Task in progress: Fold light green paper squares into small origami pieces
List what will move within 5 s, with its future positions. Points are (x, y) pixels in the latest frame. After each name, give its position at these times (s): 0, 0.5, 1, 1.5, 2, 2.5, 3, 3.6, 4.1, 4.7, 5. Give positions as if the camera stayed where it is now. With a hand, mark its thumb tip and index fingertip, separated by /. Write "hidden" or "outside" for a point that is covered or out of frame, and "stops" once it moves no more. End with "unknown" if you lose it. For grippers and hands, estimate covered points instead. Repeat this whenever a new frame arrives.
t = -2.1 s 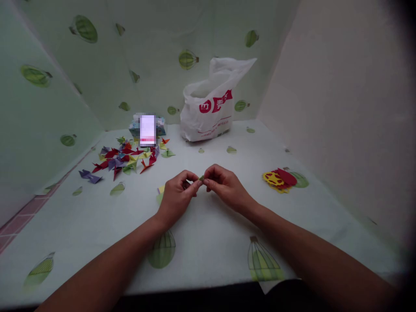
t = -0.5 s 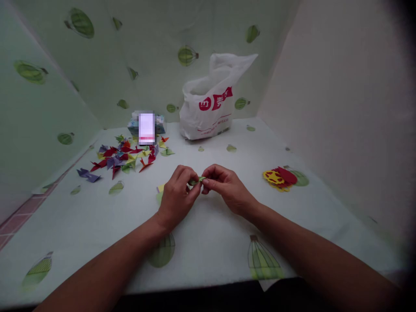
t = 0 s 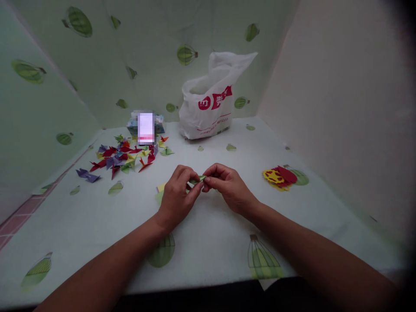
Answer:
light green folded origami paper: (200, 180) (201, 181) (203, 181) (203, 185) (204, 188) stops
left hand: (199, 181)/(198, 183) (200, 178)/(197, 177) (202, 180)/(199, 180) (205, 184)/(200, 183) stops

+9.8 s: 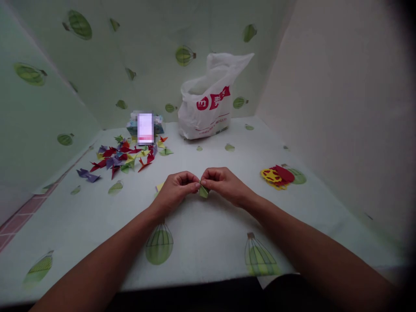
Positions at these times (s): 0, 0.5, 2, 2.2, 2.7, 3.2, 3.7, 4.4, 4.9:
light green folded origami paper: (203, 192) (200, 186) (199, 184) (198, 182) (203, 187) (203, 188) (201, 181) (200, 177) (203, 182)
left hand: (201, 185)/(199, 184) (200, 177)/(199, 180) (199, 175)/(197, 181) (200, 179)/(198, 181) (205, 186)/(205, 192) (205, 184)/(201, 191) (203, 180)/(199, 187) (201, 179)/(196, 186) (203, 182)/(200, 190)
right hand: (201, 183)/(203, 187) (199, 183)/(201, 186) (199, 180)/(205, 187) (199, 180)/(205, 186) (199, 179)/(206, 184) (200, 177)/(207, 184) (198, 174)/(206, 184) (197, 178)/(205, 186) (201, 173)/(205, 184)

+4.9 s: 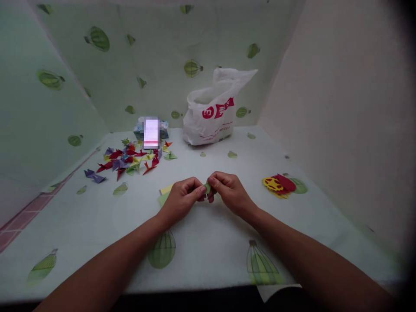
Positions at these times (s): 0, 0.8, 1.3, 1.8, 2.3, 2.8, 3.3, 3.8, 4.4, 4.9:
light green folded origami paper: (207, 187) (208, 189) (205, 183) (204, 183) (206, 184) (202, 183) (199, 192) (203, 186) (209, 189) (205, 186)
left hand: (208, 188)/(204, 195) (208, 187)/(203, 193) (205, 184)/(199, 182) (204, 183)/(200, 183) (207, 185)/(205, 186) (205, 184)/(202, 184) (204, 183)/(198, 190) (206, 183)/(200, 189) (211, 189)/(206, 196) (203, 184)/(198, 195)
right hand: (206, 178)/(209, 190) (205, 180)/(210, 191) (206, 178)/(207, 187) (205, 183)/(207, 185) (206, 187)/(211, 189) (204, 189)/(208, 193) (203, 194)/(207, 197) (203, 185)/(209, 192) (206, 180)/(210, 191) (207, 179)/(210, 190)

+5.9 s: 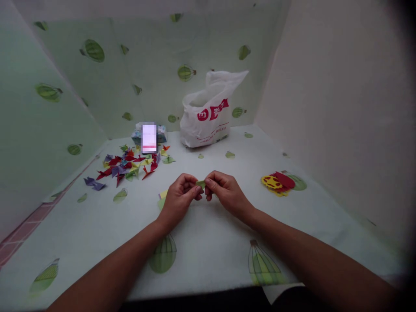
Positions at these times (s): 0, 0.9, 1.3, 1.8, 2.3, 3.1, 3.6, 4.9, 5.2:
right hand: (204, 179)/(207, 188) (204, 178)/(207, 187) (203, 180)/(205, 187) (203, 181)/(202, 186) (203, 186)/(207, 185) (205, 185)/(203, 188) (209, 183)/(205, 182) (201, 188)/(206, 192) (202, 188)/(204, 192)

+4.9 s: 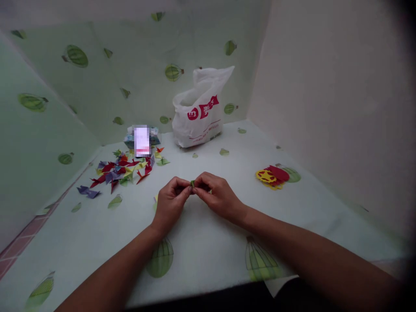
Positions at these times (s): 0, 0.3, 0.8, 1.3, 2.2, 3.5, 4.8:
light green folded origami paper: (192, 185) (192, 185) (194, 183) (194, 184) (192, 185) (196, 182) (193, 194)
right hand: (194, 189)/(199, 193) (195, 188)/(197, 193) (197, 184)/(199, 188) (196, 185)/(199, 187) (195, 188)/(196, 191) (202, 184)/(204, 182) (192, 185)/(200, 197)

